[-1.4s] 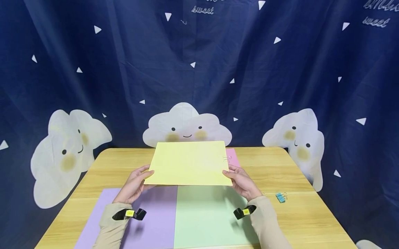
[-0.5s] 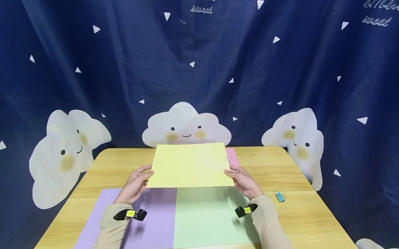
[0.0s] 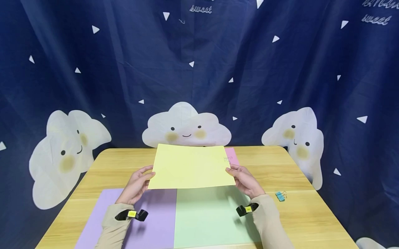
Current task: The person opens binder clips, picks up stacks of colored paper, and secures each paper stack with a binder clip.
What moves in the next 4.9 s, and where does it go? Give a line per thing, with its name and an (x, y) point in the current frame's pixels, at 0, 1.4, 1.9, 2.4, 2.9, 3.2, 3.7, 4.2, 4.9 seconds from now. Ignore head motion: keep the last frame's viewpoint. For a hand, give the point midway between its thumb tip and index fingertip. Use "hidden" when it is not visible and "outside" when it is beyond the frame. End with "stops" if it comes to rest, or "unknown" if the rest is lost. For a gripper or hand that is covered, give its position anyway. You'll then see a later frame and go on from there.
yellow paper stack with binder clip: (191, 167) (179, 164) (169, 165) (162, 164) (154, 163) (150, 164) (149, 168) stops
left hand: (152, 170) (139, 171) (130, 172) (122, 170) (115, 169) (113, 171) (111, 173) (109, 174) (108, 172)
right hand: (223, 169) (212, 164) (201, 164) (193, 161) (185, 160) (182, 163) (179, 168) stops

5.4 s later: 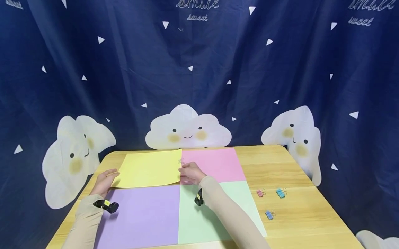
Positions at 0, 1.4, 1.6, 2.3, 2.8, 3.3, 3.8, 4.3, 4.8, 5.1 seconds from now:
left hand: (114, 172) (118, 172) (122, 170) (154, 159) (176, 165) (184, 166) (191, 176) (195, 176) (196, 173) (195, 171)
right hand: (179, 170) (177, 175) (180, 172) (220, 153) (240, 157) (261, 177) (263, 191) (263, 193) (263, 190) (263, 188)

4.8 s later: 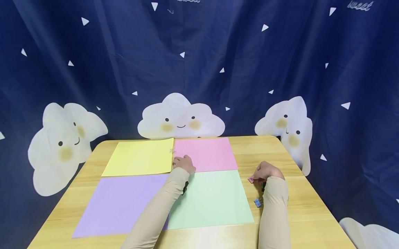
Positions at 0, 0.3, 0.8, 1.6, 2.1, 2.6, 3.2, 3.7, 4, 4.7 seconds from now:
pink paper stack: (203, 154) (203, 154) (207, 155) (209, 155) (210, 155) (211, 156) (211, 156) (211, 154) (211, 154) (208, 151)
pink binder clip: (251, 180) (251, 178) (251, 177) (251, 175) (251, 174) (252, 170) (254, 166) (254, 164) stops
left hand: (188, 163) (187, 161) (190, 164) (187, 163) (185, 160) (181, 161) (184, 159) (183, 158) (183, 158) (180, 157)
right hand: (253, 181) (254, 179) (253, 176) (252, 175) (253, 174) (255, 169) (255, 166) stops

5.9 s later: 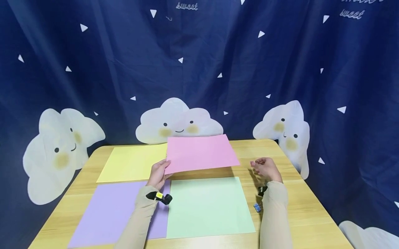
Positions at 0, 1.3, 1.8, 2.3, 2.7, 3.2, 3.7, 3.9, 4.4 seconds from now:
pink paper stack: (199, 154) (191, 153) stops
pink binder clip: (253, 163) (254, 157) (256, 151) (255, 148) (253, 148) (250, 149) (248, 148) (246, 149) (243, 149)
left hand: (169, 161) (159, 160) stops
right hand: (252, 164) (255, 156) (257, 151) (256, 147) (255, 146) (252, 146) (249, 146) (248, 146) (245, 146)

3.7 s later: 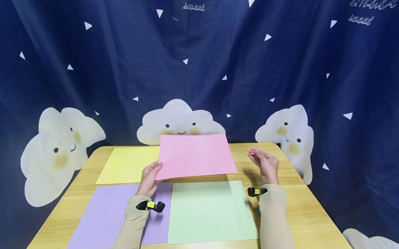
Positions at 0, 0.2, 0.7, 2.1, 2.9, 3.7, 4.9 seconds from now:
pink binder clip: (252, 152) (250, 153) (247, 153) (238, 154) (237, 154) stops
right hand: (253, 149) (252, 149) (249, 150) (240, 151) (239, 152) stops

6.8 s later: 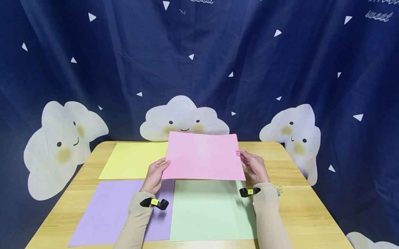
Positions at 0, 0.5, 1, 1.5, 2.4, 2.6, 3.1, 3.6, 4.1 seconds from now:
right hand: (240, 151) (240, 151) (239, 151) (238, 152) (238, 152) (238, 152) (237, 152) (235, 153) (230, 157)

